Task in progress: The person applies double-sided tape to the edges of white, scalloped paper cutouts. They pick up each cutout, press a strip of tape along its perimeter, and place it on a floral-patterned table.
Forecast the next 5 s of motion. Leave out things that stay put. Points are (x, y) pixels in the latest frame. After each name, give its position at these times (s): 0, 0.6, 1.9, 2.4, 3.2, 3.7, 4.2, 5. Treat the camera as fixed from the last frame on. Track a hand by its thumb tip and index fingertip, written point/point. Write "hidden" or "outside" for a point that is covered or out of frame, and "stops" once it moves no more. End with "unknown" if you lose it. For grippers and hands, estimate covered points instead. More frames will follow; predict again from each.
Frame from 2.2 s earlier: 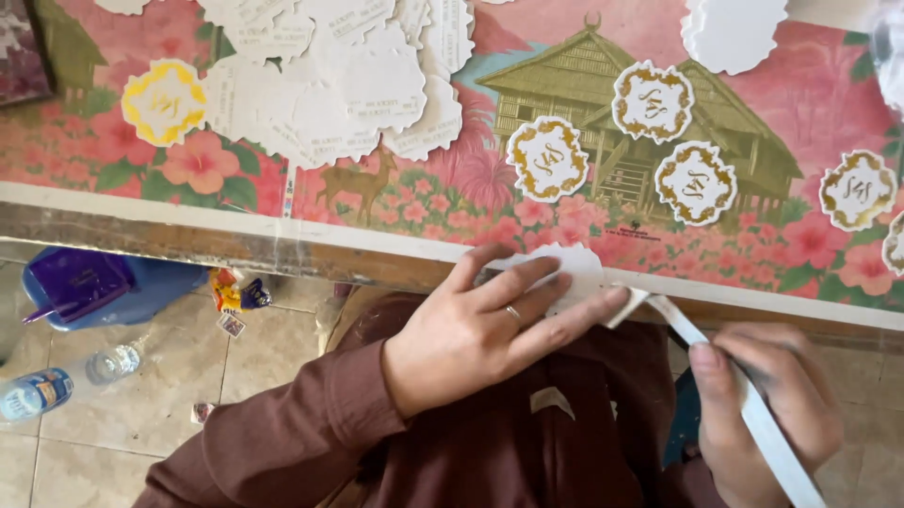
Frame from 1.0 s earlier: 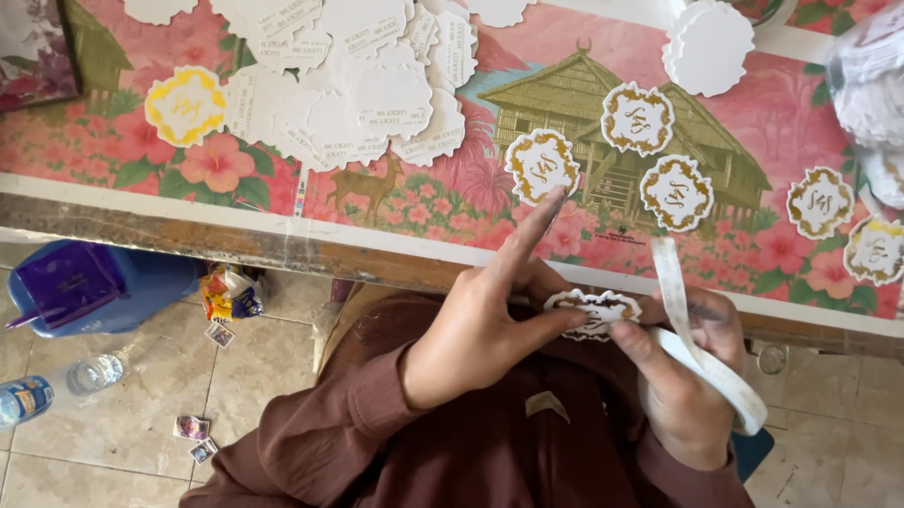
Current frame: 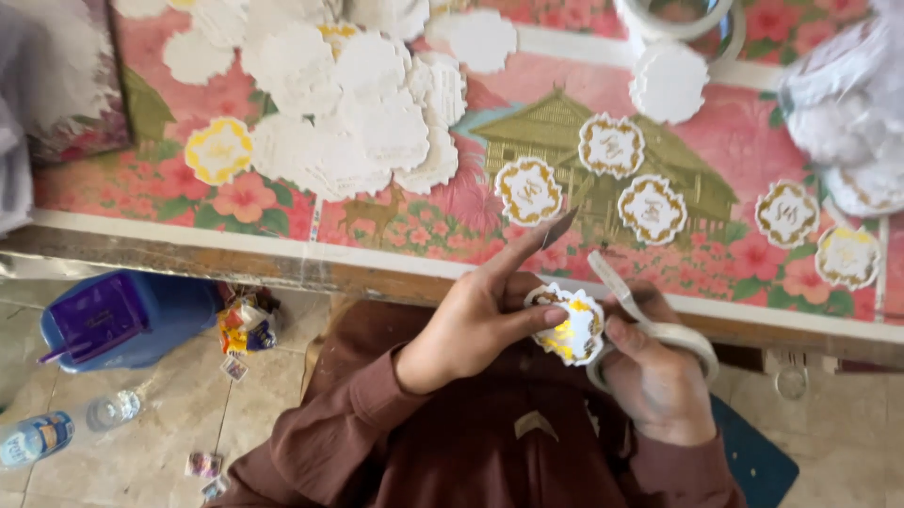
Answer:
white double-sided tape roll: (657, 360) (763, 382) (731, 362) (721, 342) (703, 351) (701, 331) (692, 357) (761, 350)
scalloped paper cutout with gold monogram: (568, 323) hidden hidden (352, 153) stops
scalloped paper cutout with gold monogram: (530, 192) (530, 192) (526, 189) (605, 252) (579, 247) (566, 241) (574, 245) (569, 268)
small metal cutter blade: (559, 229) hidden hidden hidden (605, 247) (574, 238) hidden hidden
left hand: (566, 315)/(562, 211) (473, 171)/(520, 121) (514, 215)/(554, 116) (572, 243)/(654, 151) (548, 277)/(596, 236) (516, 270)/(560, 227) (550, 280)/(595, 242) (545, 315)/(588, 294)
right hand: (615, 326)/(631, 290) (720, 317)/(721, 303) (663, 320)/(643, 320) (613, 271)/(648, 232) (613, 297)/(626, 267) (599, 270)/(592, 284) (607, 276)/(624, 251) (733, 268)/(748, 251)

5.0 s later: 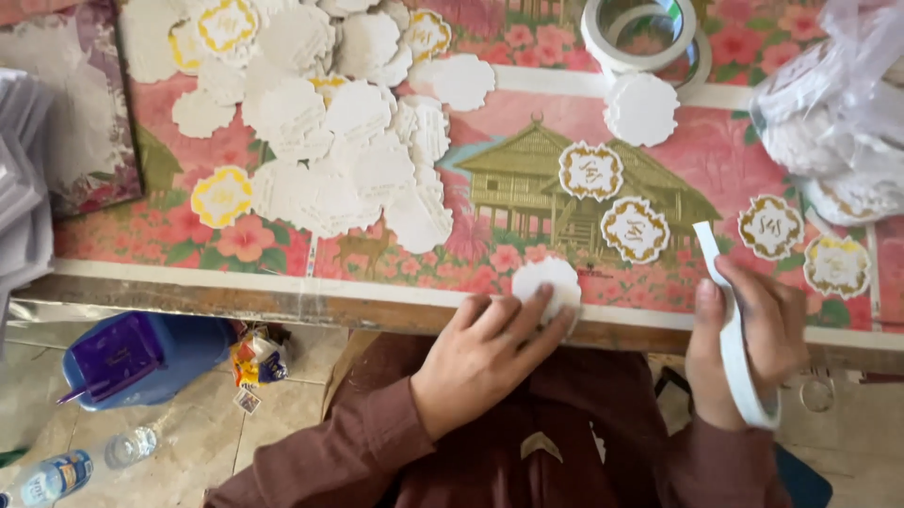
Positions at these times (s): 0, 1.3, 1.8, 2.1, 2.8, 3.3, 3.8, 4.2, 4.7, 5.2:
white double-sided tape roll: (746, 360) hidden (735, 334) (734, 306) (735, 328) (708, 353) (736, 346) (717, 353) (804, 368) outside
scalloped paper cutout with gold monogram: (547, 288) (407, 125) (321, 108) stops
scalloped paper cutout with gold monogram: (634, 229) (634, 229) (634, 229) (646, 245) (647, 274) (639, 283) (626, 276) (623, 262) (578, 269) (577, 260)
small metal cutter blade: hidden hidden (652, 185) hidden hidden hidden hidden hidden (599, 251) (575, 230)
left hand: (531, 333)/(570, 311) (422, 199)/(437, 152) (572, 241)/(637, 179) (628, 239)/(679, 171) (628, 264)/(683, 198) (628, 279)/(662, 203) (603, 269)/(639, 170) (593, 259)/(611, 179) (544, 283)/(588, 239) (533, 286)/(560, 233)
right hand: (712, 279)/(725, 262) (624, 235)/(631, 207) (683, 247)/(688, 235) (652, 250)/(665, 219) (638, 280)/(666, 250) (641, 289)/(654, 259) (649, 280)/(664, 280) (654, 277)/(664, 275) unknown

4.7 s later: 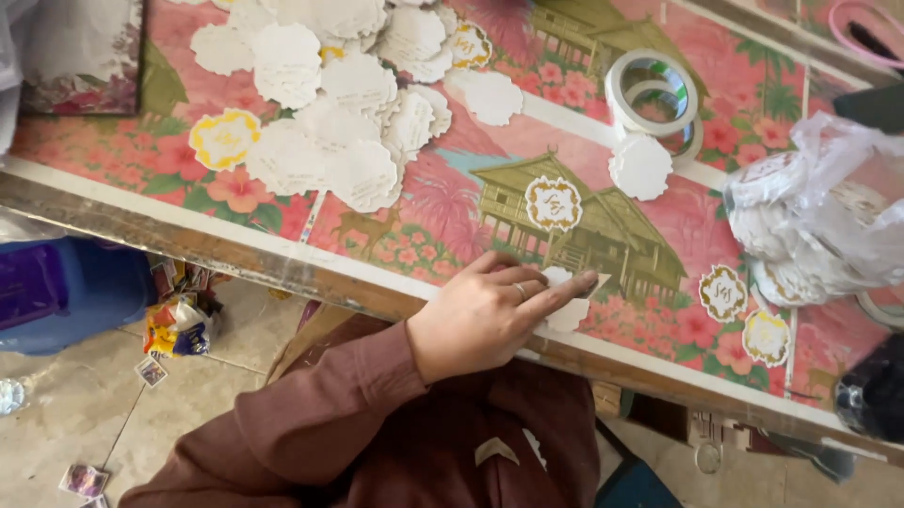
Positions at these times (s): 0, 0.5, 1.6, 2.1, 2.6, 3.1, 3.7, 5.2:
white double-sided tape roll: (743, 420) (825, 448) (658, 433) outside (664, 410) (654, 406) (656, 404) (674, 355)
scalloped paper cutout with gold monogram: (564, 299) (565, 291) (563, 287) (565, 284) (539, 273) (507, 261) (325, 93) (325, 93)
scalloped paper cutout with gold monogram: (552, 203) (552, 203) (552, 203) (552, 203) (552, 203) (552, 203) (566, 213) (586, 281)
small metal cutter blade: (596, 285) (583, 261) hidden hidden hidden (463, 171) hidden hidden
left hand: (536, 305)/(591, 271) (530, 304)/(572, 260) (582, 371)/(576, 297) (564, 366)/(572, 289) (523, 330)/(539, 278) (488, 255)/(457, 156) (563, 238)/(590, 147) (579, 265)/(598, 186)

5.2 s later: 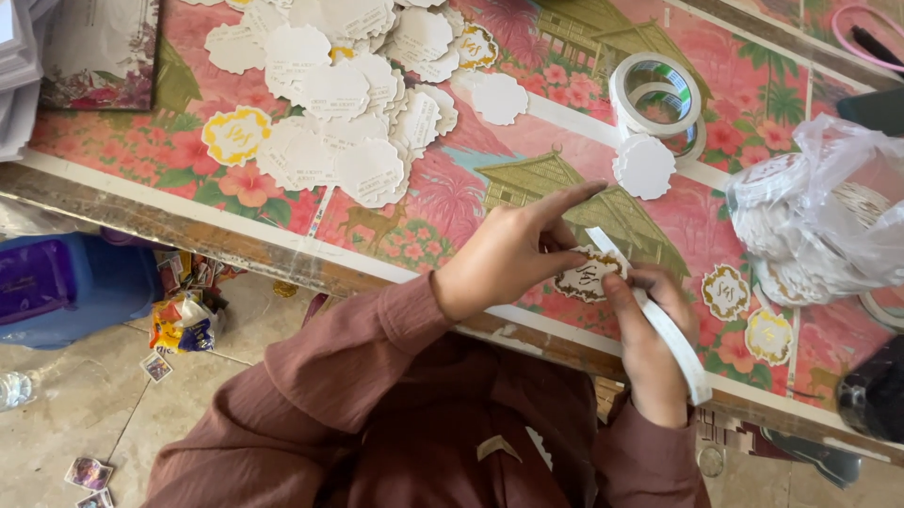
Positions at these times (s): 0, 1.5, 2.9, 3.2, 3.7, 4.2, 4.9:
white double-sided tape roll: (675, 349) (636, 391) (734, 321) (691, 401) (650, 397) (672, 388) (643, 396)
scalloped paper cutout with gold monogram: (589, 274) (533, 287) (402, 126) stops
scalloped paper cutout with gold monogram: hidden hidden (687, 219) (623, 291) (588, 279) (597, 286) (537, 292)
small metal cutter blade: hidden hidden hidden (572, 220) hidden hidden (554, 282)
left hand: (581, 258)/(602, 180) (515, 324)/(549, 298) (475, 215)/(474, 148) (573, 295)/(572, 211) (558, 290)/(568, 211) (577, 288)/(573, 198) (494, 306)/(541, 273)
right hand: (606, 274)/(623, 277) (564, 315)/(573, 283) (685, 240)/(712, 244) (666, 309)/(659, 311) (583, 318)/(614, 297) (631, 307)/(629, 308) (576, 323)/(583, 292)

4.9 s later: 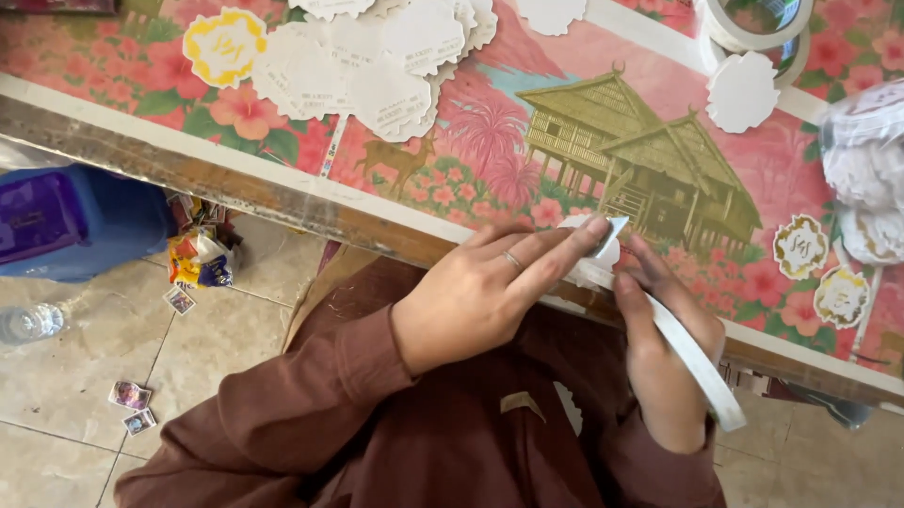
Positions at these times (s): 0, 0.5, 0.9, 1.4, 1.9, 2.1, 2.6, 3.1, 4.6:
white double-sided tape roll: (696, 364) (704, 384) (658, 439) (712, 406) (706, 381) (703, 377) (731, 388) (725, 370) (739, 260)
scalloped paper cutout with gold monogram: (589, 247) (584, 243) (588, 244) (598, 258) (591, 257) (583, 260) (573, 201) (624, 290) (611, 177)
small metal cutter blade: (610, 236) hidden hidden hidden hidden hidden (633, 157) (653, 207) (641, 112)
left hand: (534, 261)/(597, 226) (557, 280)/(600, 244) (584, 316)/(601, 267) (585, 246)/(639, 205) (592, 238)/(647, 153) (598, 227)/(645, 157) (589, 204)/(622, 170) (622, 294)/(659, 193) (548, 189)/(624, 116)
right hand: (624, 280)/(635, 244) (640, 282)/(655, 261) (610, 336)/(615, 325) (683, 311)/(688, 296) (659, 284)/(663, 275) (654, 282)/(660, 273) (693, 300)/(680, 280) (635, 301)/(637, 298) (647, 188)/(653, 153)

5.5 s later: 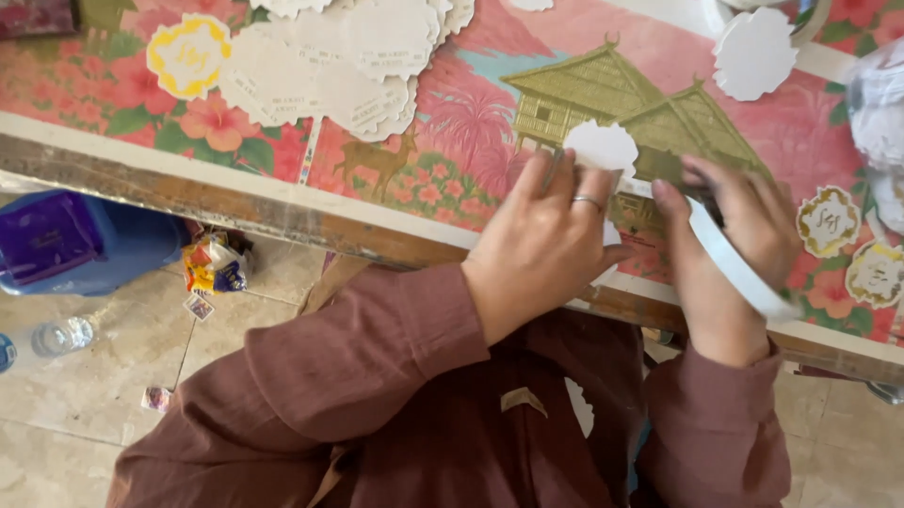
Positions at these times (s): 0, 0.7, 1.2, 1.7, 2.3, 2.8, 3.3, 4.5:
white double-sided tape roll: (739, 265) (730, 319) (757, 341) (710, 353) (716, 393) (723, 419) (726, 384) (702, 317)
scalloped paper cutout with gold monogram: (600, 152) (608, 163) (475, 37) (436, 3) stops
scalloped white paper cutout: (605, 251) (605, 251) (605, 251) (579, 247) (587, 243) (597, 250) (579, 240) (583, 225)
small metal cutter blade: hidden hidden hidden (596, 277) hidden hidden hidden (620, 163)
left hand: (627, 240)/(593, 176) (571, 136)/(617, 105) (467, 51)/outside (541, 294)/(583, 264) (602, 335)/(603, 262) (581, 271)/(624, 196) (582, 210)/(628, 127) (523, 232)/(601, 157)
right hand: (653, 183)/(675, 169) (690, 224)/(691, 210) (686, 253)/(702, 223) (621, 275)/(622, 240) (644, 295)/(653, 275) (664, 314)/(669, 295) (669, 281)/(675, 268) (620, 231)/(621, 195)

